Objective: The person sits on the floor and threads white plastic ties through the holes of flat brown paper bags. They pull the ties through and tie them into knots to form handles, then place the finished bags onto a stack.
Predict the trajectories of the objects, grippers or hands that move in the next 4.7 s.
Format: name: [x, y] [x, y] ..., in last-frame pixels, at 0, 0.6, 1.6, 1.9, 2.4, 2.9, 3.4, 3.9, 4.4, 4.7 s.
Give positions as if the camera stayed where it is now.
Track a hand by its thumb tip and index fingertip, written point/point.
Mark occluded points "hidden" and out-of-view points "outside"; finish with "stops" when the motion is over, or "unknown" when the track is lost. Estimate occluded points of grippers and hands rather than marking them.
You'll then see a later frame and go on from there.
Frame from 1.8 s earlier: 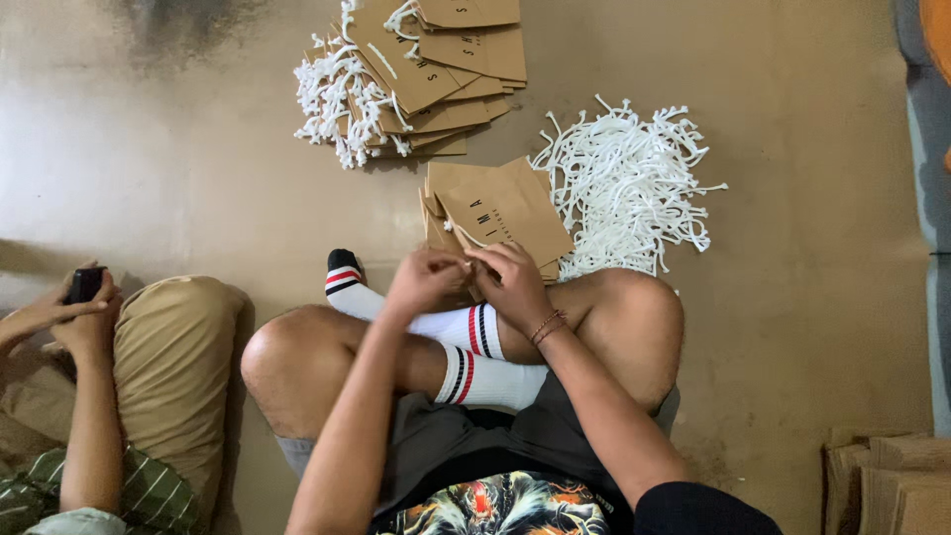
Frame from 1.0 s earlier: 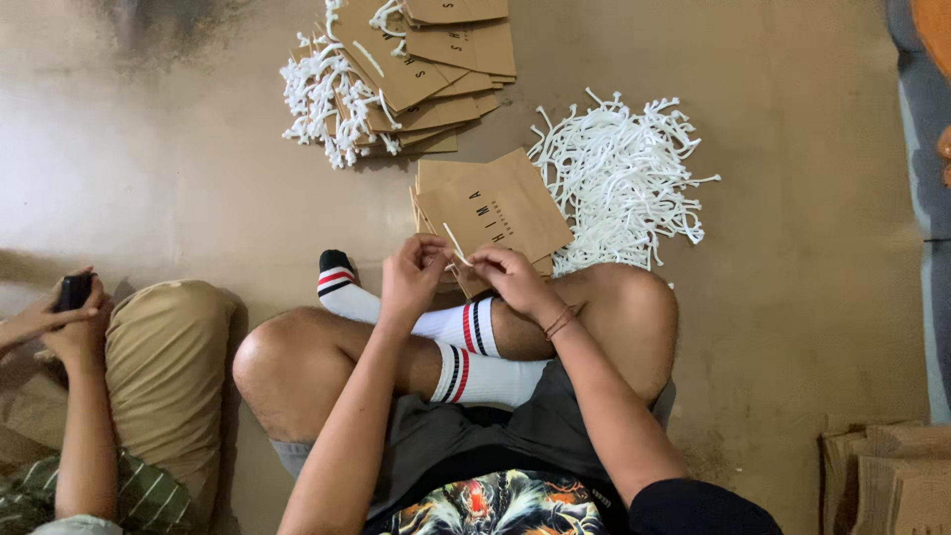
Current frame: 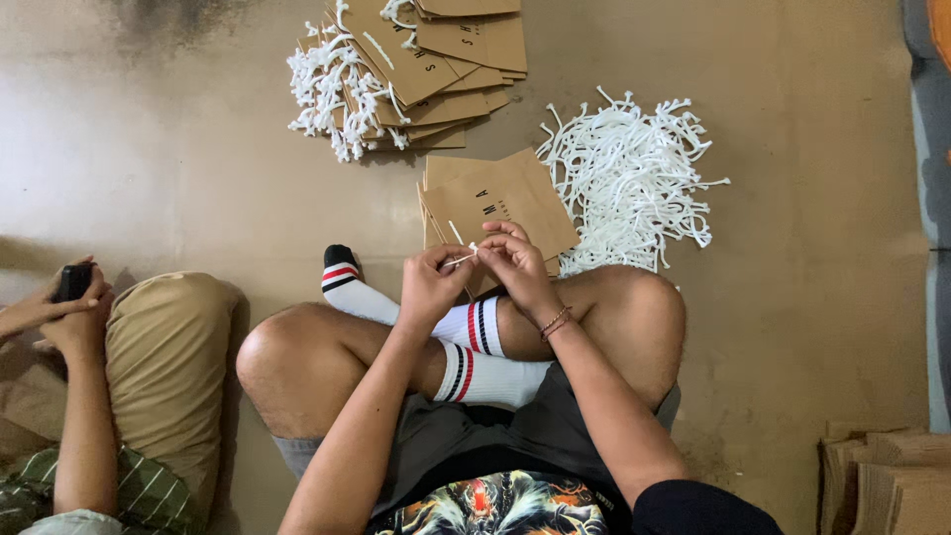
brown paper bag: [508, 218] [498, 222] [481, 236] [479, 237] [491, 245] [503, 240] [505, 235] [510, 237] stops
white cord tie: [467, 250] [461, 256] [403, 198] [406, 229] [421, 217] stops
white cord tie: hidden hidden hidden hidden [501, 231] [522, 244] [530, 239] [522, 240] stops
left hand: [473, 262]/[476, 253] [466, 265]/[464, 259] [415, 230]/[414, 220] [428, 246]/[414, 219] [459, 243]/[460, 227] [481, 258]/[482, 249] [465, 254]/[451, 245] [438, 239]/[436, 230] [445, 239]/[447, 229] [450, 236]/[449, 229]
right hand: [479, 253]/[476, 252] [477, 253]/[477, 255] [569, 207]/[565, 204] [570, 214]/[566, 202] [513, 231]/[508, 227] [479, 269]/[472, 244] [471, 258]/[466, 254] [457, 230]/[459, 229] [452, 228]/[454, 230] [462, 238]/[455, 239]

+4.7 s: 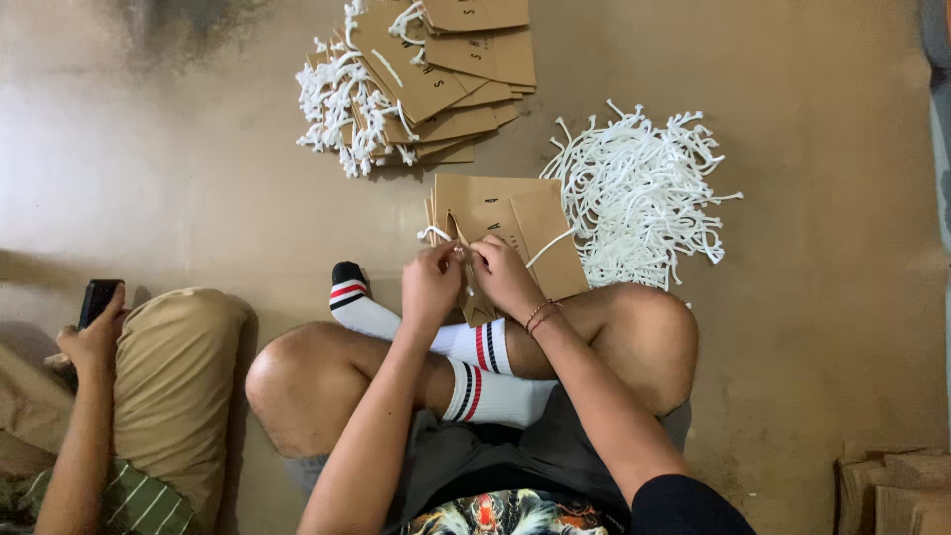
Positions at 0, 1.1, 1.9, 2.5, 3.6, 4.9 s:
brown paper bag: [523, 250] [520, 255] [514, 249] [500, 256] [506, 258] [515, 253]
white cord tie: [532, 257] [478, 266] [483, 266] [480, 265] [508, 243] [490, 254]
left hand: [459, 252]/[458, 245] [469, 281]/[467, 251] [475, 272]/[477, 269] [486, 273]/[486, 265] [452, 269]/[444, 246] [445, 281]/[452, 279]
right hand: [471, 256]/[465, 256] [483, 273]/[476, 265] [484, 267]/[486, 271] [492, 262]/[491, 266] [535, 248]/[538, 230] [480, 288]/[480, 288]

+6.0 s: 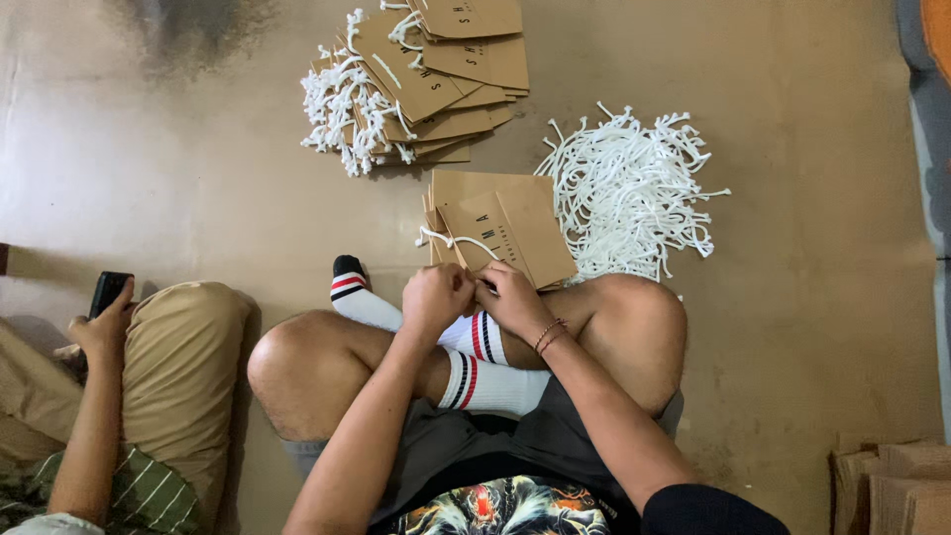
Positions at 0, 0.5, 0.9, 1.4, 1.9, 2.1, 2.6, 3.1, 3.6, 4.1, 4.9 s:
white cord tie: [475, 244] [462, 255] [469, 254] [470, 252] [473, 258] [471, 261] [463, 268] [449, 284] [457, 296] [473, 264] [466, 258]
left hand: [467, 279]/[461, 288] [452, 254]/[454, 249] [466, 285]/[475, 261] [481, 275]/[481, 274] [481, 275]/[480, 268] [479, 273]/[482, 264] [474, 275]/[473, 271] [439, 259]/[429, 246] [454, 260]/[451, 253] [454, 247]/[436, 242] [460, 268]/[463, 265]
right hand: [474, 285]/[470, 281] [478, 283]/[464, 255] [481, 272]/[478, 260] [485, 274]/[482, 267] [485, 266]/[482, 264] [488, 262]/[484, 265] [486, 263]/[485, 269] [476, 280]/[481, 265] [472, 289]/[462, 267] [489, 273]/[475, 269] [484, 312]/[482, 313]

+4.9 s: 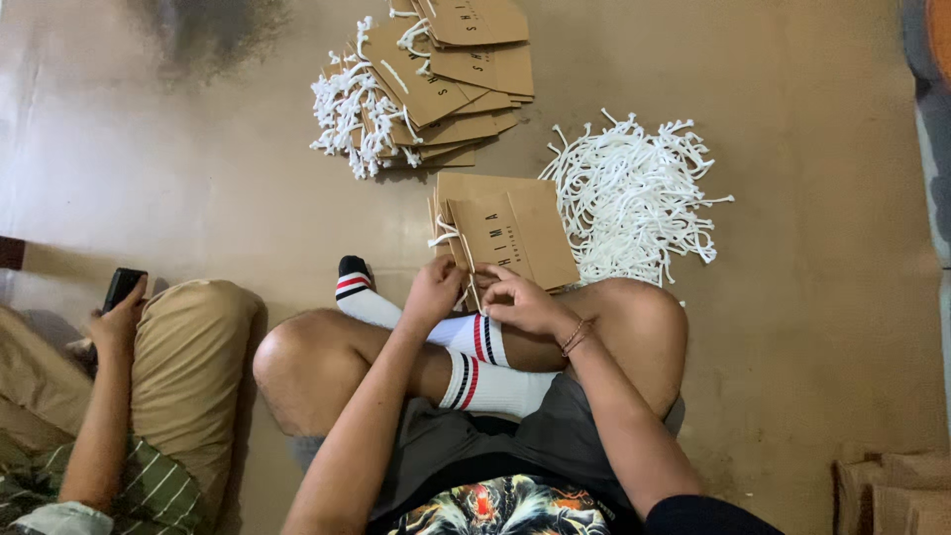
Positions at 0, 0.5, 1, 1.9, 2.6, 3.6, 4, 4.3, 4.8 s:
brown paper bag: [513, 241] [436, 59] [457, 27] stops
white cord tie: [467, 259] [386, 65] [388, 21] stops
brown paper bag: [487, 187] [487, 187] [495, 232] [502, 244] [498, 244] [502, 241] [509, 245] [507, 244] [500, 251]
white cord tie: hidden hidden [577, 219] [507, 270] [532, 265] [519, 260] [533, 264] [460, 245] [471, 253]
left hand: [462, 269]/[465, 267] [382, 146]/[360, 129] [452, 257]/[434, 234] [489, 272]/[487, 258] [468, 267]/[457, 256] [446, 236]/[448, 229] [460, 250]/[459, 249] [444, 247]/[452, 252] [467, 265]/[465, 241]
right hand: [484, 312]/[483, 314] [585, 208]/[578, 199] [570, 221]/[576, 214] [486, 269]/[484, 253] [473, 264]/[472, 262] [457, 252]/[457, 249] [469, 252]/[464, 249] [474, 250]/[467, 248] [474, 262]/[468, 249]

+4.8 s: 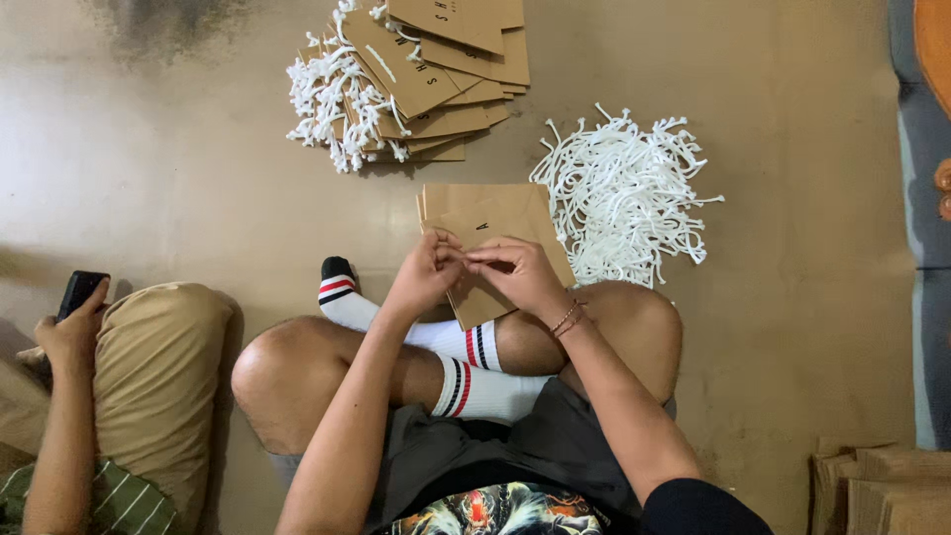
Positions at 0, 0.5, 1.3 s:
left hand: [460, 269]/[458, 244] [477, 260]/[476, 255] [474, 268]/[475, 261]

